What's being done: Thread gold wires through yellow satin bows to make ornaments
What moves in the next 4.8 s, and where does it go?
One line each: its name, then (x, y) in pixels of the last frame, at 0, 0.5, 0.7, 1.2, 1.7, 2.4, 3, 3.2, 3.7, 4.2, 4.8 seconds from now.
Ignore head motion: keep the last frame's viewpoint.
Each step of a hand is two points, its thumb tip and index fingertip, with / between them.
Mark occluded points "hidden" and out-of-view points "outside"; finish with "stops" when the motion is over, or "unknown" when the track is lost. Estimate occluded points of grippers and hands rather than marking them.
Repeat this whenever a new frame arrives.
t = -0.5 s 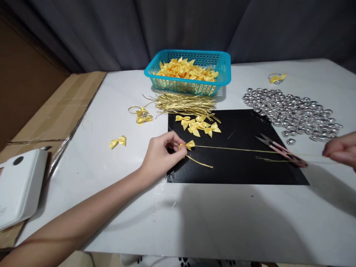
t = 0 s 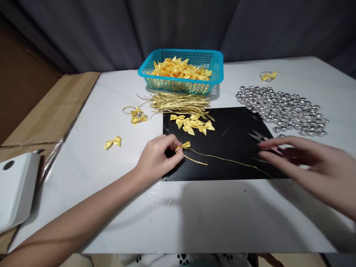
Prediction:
yellow satin bow: (185, 146) (187, 148) (186, 147) (187, 149) (172, 136) (169, 136) stops
gold wire piece: (195, 161) (194, 161) (194, 161) (196, 161) (188, 158) (179, 154) (179, 154) (179, 154) (175, 151) (175, 152) (181, 154)
left hand: (179, 149)/(180, 151) (180, 150)/(181, 153) (180, 149)/(181, 153) (181, 151)/(183, 155) (166, 134)/(167, 138) (221, 186)/(225, 176) (221, 186)/(224, 182) (220, 186)/(222, 189) (216, 167)/(222, 173) (214, 164)/(217, 172) (206, 165)/(213, 167)
right hand: (259, 155)/(259, 151) (194, 151)/(196, 156) (194, 150)/(196, 156) (194, 150)/(198, 155) (247, 149)/(246, 157) (235, 184)/(234, 197) (232, 188)/(233, 202) (234, 182)/(233, 193) (216, 174)/(216, 179) (213, 171)/(207, 173) (210, 169)/(205, 176)

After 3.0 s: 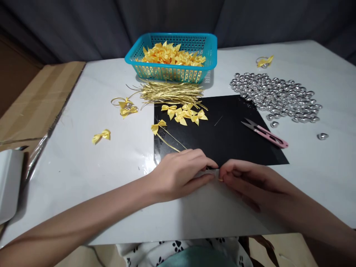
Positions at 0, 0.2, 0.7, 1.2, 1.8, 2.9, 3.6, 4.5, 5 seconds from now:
gold wire piece: (169, 145) (169, 145) (165, 142) (165, 142) (170, 144) (163, 139) stops
left hand: (211, 174)/(215, 171) (210, 174)/(213, 177) (205, 155)/(211, 161) (203, 153)/(206, 160) (195, 153)/(201, 155) (198, 151)/(200, 159) (202, 159)/(203, 167) (201, 158)/(199, 169) (199, 151)/(199, 160)
right hand: (220, 175)/(223, 189) (224, 169)/(223, 181) (206, 162)/(206, 168) (202, 159)/(198, 162) (197, 156)/(193, 164) (202, 148)/(202, 165) (207, 159)/(209, 165) (205, 153)/(207, 158) (201, 155)/(200, 155)

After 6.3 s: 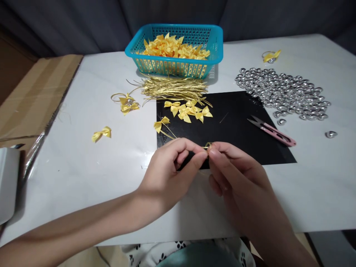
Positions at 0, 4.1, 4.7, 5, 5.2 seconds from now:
yellow satin bow: (161, 124) (161, 124) (211, 120) (215, 118) (215, 120)
gold wire piece: (168, 136) (284, 185) stops
left hand: (204, 153)/(203, 162) (132, 112)/(127, 113) (196, 131)/(194, 127) (208, 128)/(199, 128) (204, 122)/(201, 121)
right hand: (210, 147)/(206, 155) (241, 124)/(229, 116) (224, 118)/(220, 119) (228, 120)/(229, 124) (229, 124)/(229, 129)

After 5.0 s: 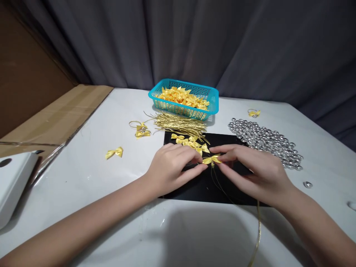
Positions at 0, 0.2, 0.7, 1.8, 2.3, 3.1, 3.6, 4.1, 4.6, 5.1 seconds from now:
yellow satin bow: (211, 160) (212, 162) (205, 160) (238, 90) (325, 34) (267, 79) (260, 69) (267, 73) (296, 63) (302, 64)
needle with gold thread: hidden hidden hidden hidden outside hidden hidden (301, 41) (339, 34) (337, 33)
left hand: (206, 165)/(199, 164) (204, 161)/(201, 159) (198, 157)/(199, 160) (166, 139)/(168, 126) (176, 128)/(175, 137) (263, 109)/(248, 98) (212, 112)/(211, 118) (177, 142)/(175, 155) (147, 161)/(140, 173) (121, 166)/(110, 178)
right hand: (221, 162)/(221, 166) (221, 166)/(221, 170) (211, 163)/(209, 157) (236, 77)/(236, 86) (333, 18)/(332, 23) (264, 60)/(259, 73) (263, 51)/(262, 61) (273, 55)/(276, 59) (299, 53)/(310, 53) (302, 53)/(311, 52)

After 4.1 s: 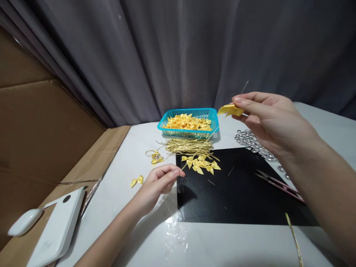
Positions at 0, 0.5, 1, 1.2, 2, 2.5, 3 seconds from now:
yellow satin bow: (230, 111) (254, 96) (256, 97) (244, 104) (207, 139) (214, 163) (214, 165)
needle with gold thread: (244, 89) (273, 76) (270, 77) (255, 83) (242, 91) (232, 96) (278, 69)
left hand: (180, 168)/(182, 178) (162, 186)/(159, 197) (143, 193)/(136, 204) (149, 180)/(149, 179) (208, 139)/(204, 135) (216, 158)/(213, 157) (216, 163)/(213, 162)
right hand: (231, 98)/(234, 99) (254, 88)/(260, 88) (256, 89)/(260, 88) (243, 94)/(246, 95) (201, 129)/(206, 128) (220, 108)/(223, 111) (256, 84)/(262, 86)

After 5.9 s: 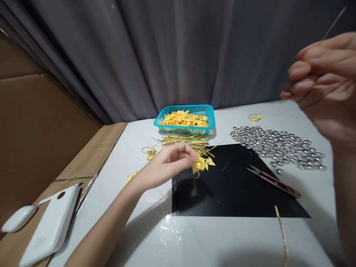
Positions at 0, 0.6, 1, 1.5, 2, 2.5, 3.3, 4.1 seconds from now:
yellow satin bow: (199, 164) (269, 142) (207, 162) (216, 155) (211, 150) (207, 149) (207, 156) (216, 174)
needle with gold thread: (333, 26) (293, 58) (243, 75) (310, 40) (310, 51) (282, 70) (254, 88) (234, 90)
left hand: (198, 157)/(196, 162) (192, 176)/(186, 188) (227, 175)/(210, 145) (215, 162)/(218, 176) (185, 163)/(178, 175) (169, 172)/(166, 181) (162, 183)/(163, 188) (243, 167)/(237, 142)
right hand: (292, 57)/(289, 55) (274, 76)/(279, 73) (231, 91)/(233, 93) (283, 66)/(288, 60) (286, 71)/(291, 68) (268, 85)/(271, 83) (246, 98)/(248, 99) (226, 101)/(227, 105)

